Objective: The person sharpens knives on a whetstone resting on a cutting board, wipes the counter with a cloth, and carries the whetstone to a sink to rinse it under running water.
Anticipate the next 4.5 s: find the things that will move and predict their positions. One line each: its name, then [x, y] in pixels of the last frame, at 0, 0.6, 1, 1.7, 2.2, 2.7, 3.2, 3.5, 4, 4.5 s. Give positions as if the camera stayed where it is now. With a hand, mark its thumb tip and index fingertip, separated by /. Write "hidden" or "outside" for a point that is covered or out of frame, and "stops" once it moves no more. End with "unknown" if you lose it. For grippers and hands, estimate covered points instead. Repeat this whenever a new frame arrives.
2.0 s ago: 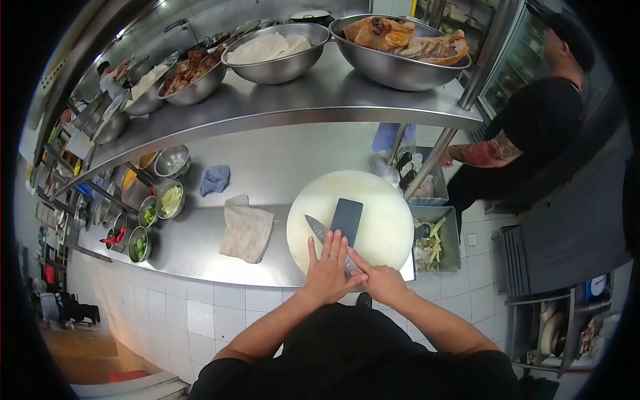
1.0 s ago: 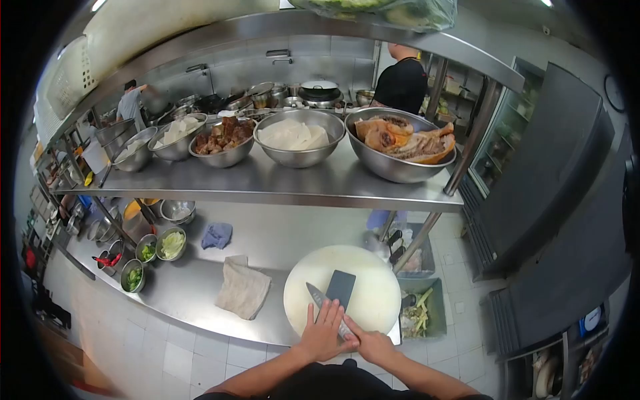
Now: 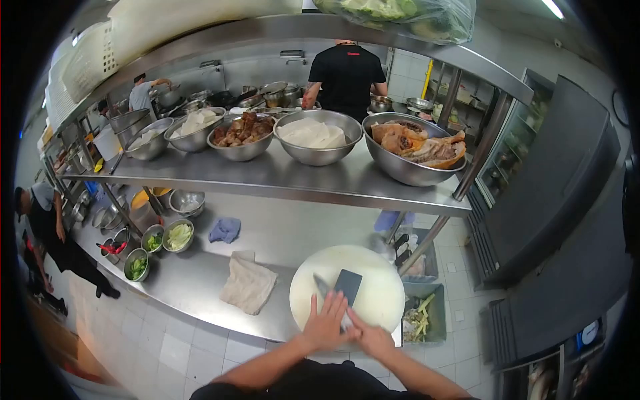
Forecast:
red-handled chef's knife: [345, 318] [355, 312] [356, 282] [354, 301] [355, 293] [356, 292] [358, 290] [358, 323] [359, 330] [357, 333]
left hand: [356, 330]/[343, 296] [361, 323]/[348, 293] [364, 286]/[350, 261] [361, 307]/[349, 278] [362, 302]/[350, 273] [365, 297]/[351, 270] [367, 294]/[353, 267] [369, 337]/[355, 304] [369, 341]/[356, 308] [368, 345]/[356, 312]
right hand: [350, 327]/[351, 308] [360, 326]/[358, 303] [355, 294]/[354, 287] [357, 311]/[353, 299] [358, 306]/[353, 291] [359, 304]/[354, 290] [360, 299]/[357, 285] [367, 336]/[358, 318] [368, 340]/[361, 323] [367, 347]/[360, 329]

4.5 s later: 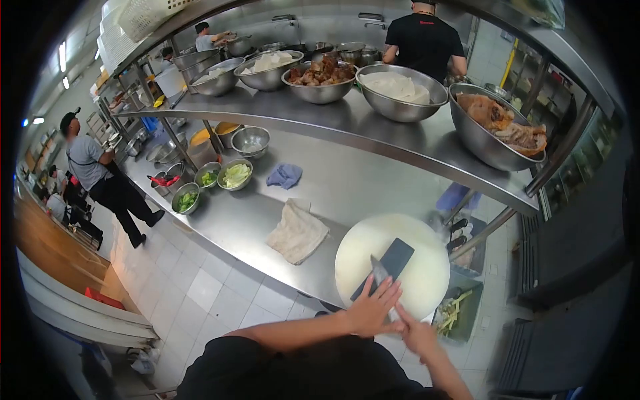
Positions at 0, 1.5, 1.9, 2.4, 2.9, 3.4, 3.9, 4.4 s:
red-handled chef's knife: [393, 308] [401, 327] [408, 316] [405, 328] [410, 324] [410, 325] [408, 323] [400, 316]
left hand: [400, 324]/[399, 286] [403, 342]/[407, 304] [410, 335]/[414, 297] [410, 341]/[414, 302] [412, 338]/[416, 297] [411, 345]/[415, 304] [411, 340]/[414, 301] [405, 337]/[406, 295]
right hand: [397, 326]/[397, 305] [407, 334]/[409, 313] [411, 333]/[414, 314] [410, 338]/[413, 317] [415, 332]/[416, 311] [413, 333]/[417, 310] [411, 341]/[414, 319] [404, 335]/[405, 313]

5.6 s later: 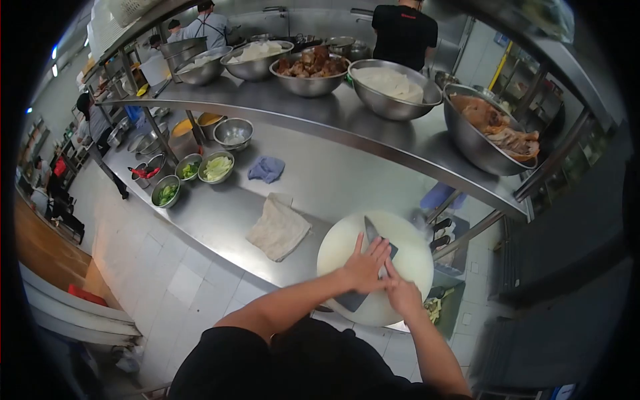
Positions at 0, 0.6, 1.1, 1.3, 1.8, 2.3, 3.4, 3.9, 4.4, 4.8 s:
red-handled chef's knife: [386, 268] [392, 261] [392, 270] [386, 287] [391, 288] [399, 298] [387, 314] [384, 308] [408, 230] [392, 272]
left hand: [394, 281]/[388, 242] [404, 271]/[396, 236] [402, 281]/[396, 246] [392, 299]/[391, 261] [398, 299]/[394, 263] [405, 312]/[405, 275] [396, 326]/[396, 286] [391, 320]/[391, 280] [417, 220]/[401, 193] [386, 279]/[380, 245]
right hand: [385, 278]/[386, 259] [394, 273]/[395, 252] [396, 282]/[396, 262] [389, 298]/[391, 277] [395, 300]/[398, 279] [401, 313]/[404, 293] [391, 325]/[395, 301] [388, 317]/[392, 296] [410, 239]/[419, 222] [395, 297]/[400, 269]

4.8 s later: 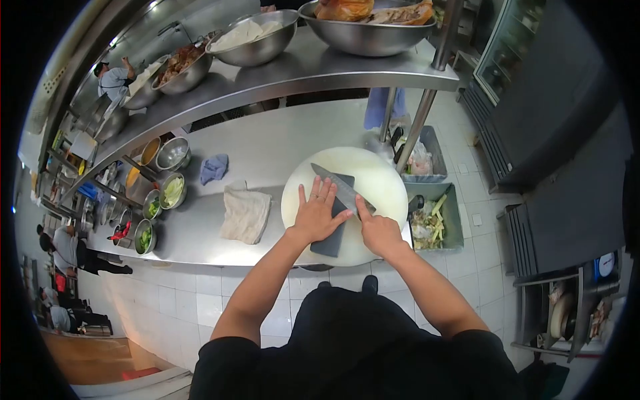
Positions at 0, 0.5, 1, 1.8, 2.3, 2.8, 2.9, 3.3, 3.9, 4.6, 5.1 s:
red-handled chef's knife: [354, 201] [355, 202] [356, 213] [364, 258] [351, 246] [340, 238] [338, 203] [338, 234] [352, 221] [364, 204] [370, 209]
left hand: [349, 210]/[330, 181] [356, 209]/[342, 177] [353, 216]/[341, 186] [356, 280]/[348, 237] [346, 263]/[330, 223] [337, 253]/[316, 219] [335, 217]/[315, 187] [338, 251]/[313, 217] unknown
right hand: [369, 225]/[362, 195] [367, 231]/[368, 198] [366, 242]/[366, 207] [382, 291]/[380, 255] [369, 276]/[362, 243] [364, 259]/[348, 226] [360, 227]/[345, 197] [364, 247]/[344, 216] [376, 244]/[361, 213] [382, 227]/[371, 195] [386, 236]/[378, 202]

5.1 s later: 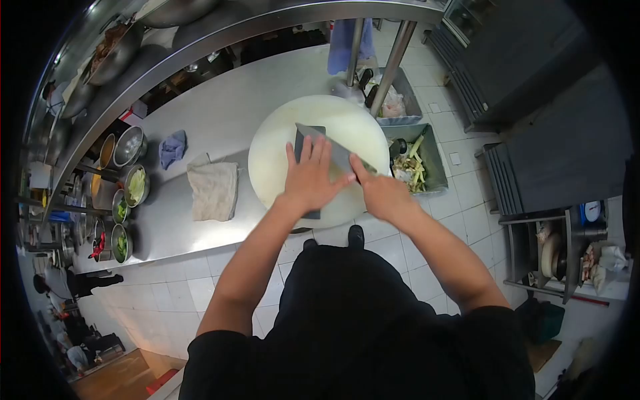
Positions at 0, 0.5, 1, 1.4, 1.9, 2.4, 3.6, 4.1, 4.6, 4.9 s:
red-handled chef's knife: [349, 161] [351, 166] [350, 164] [356, 160] [330, 149] [321, 162] hidden [327, 169] stops
black-handled knife: hidden hidden hidden hidden hidden hidden [459, 24] [406, 9] [396, 11] [363, 17]
left hand: [350, 180]/[324, 141] [354, 181]/[327, 143] [355, 179]/[326, 140] [360, 176]/[334, 138] [334, 155]/[305, 125] [324, 166]/[293, 140] unknown
right hand: [372, 189]/[357, 152] [377, 199]/[363, 159] [375, 192]/[361, 154] [379, 194]/[368, 155] [351, 174]/[337, 139] [343, 185]/[329, 148] [460, 1]/[467, 6] outside/[409, 1] [392, 3]/[397, 1] [353, 15]/[357, 15]

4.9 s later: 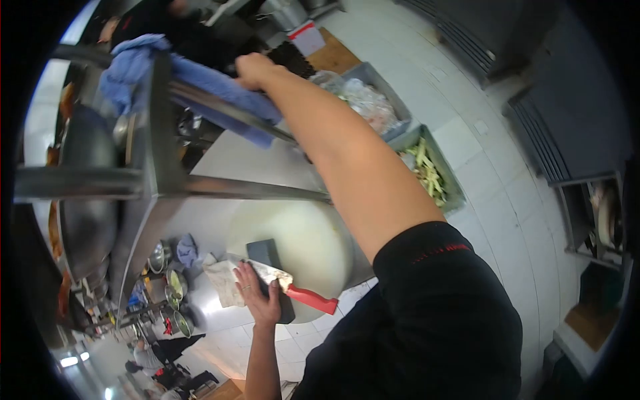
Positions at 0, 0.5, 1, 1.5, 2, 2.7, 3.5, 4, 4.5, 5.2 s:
red-handled chef's knife: [283, 283] [279, 281] [273, 284] [256, 273] [254, 273] [287, 314] [279, 275] [291, 280] [298, 286] [322, 332]
left hand: [275, 279]/[245, 261] [275, 280]/[243, 264] [271, 283]/[241, 268] [255, 284]/[229, 261] [254, 284]/[228, 261] [294, 332]/[256, 305] [281, 290]/[247, 257] [292, 295]/[259, 259] [300, 303]/[267, 265] [318, 352]/[290, 314]
right hand: [232, 84]/[242, 72] [313, 98]/[317, 92] [307, 307]/[283, 284] [293, 289]/[263, 271] [292, 289]/[260, 271] [330, 324]/[294, 307] [316, 291]/[285, 271] [332, 298]/[298, 276] [347, 307]/[308, 286] [370, 351]/[335, 327]

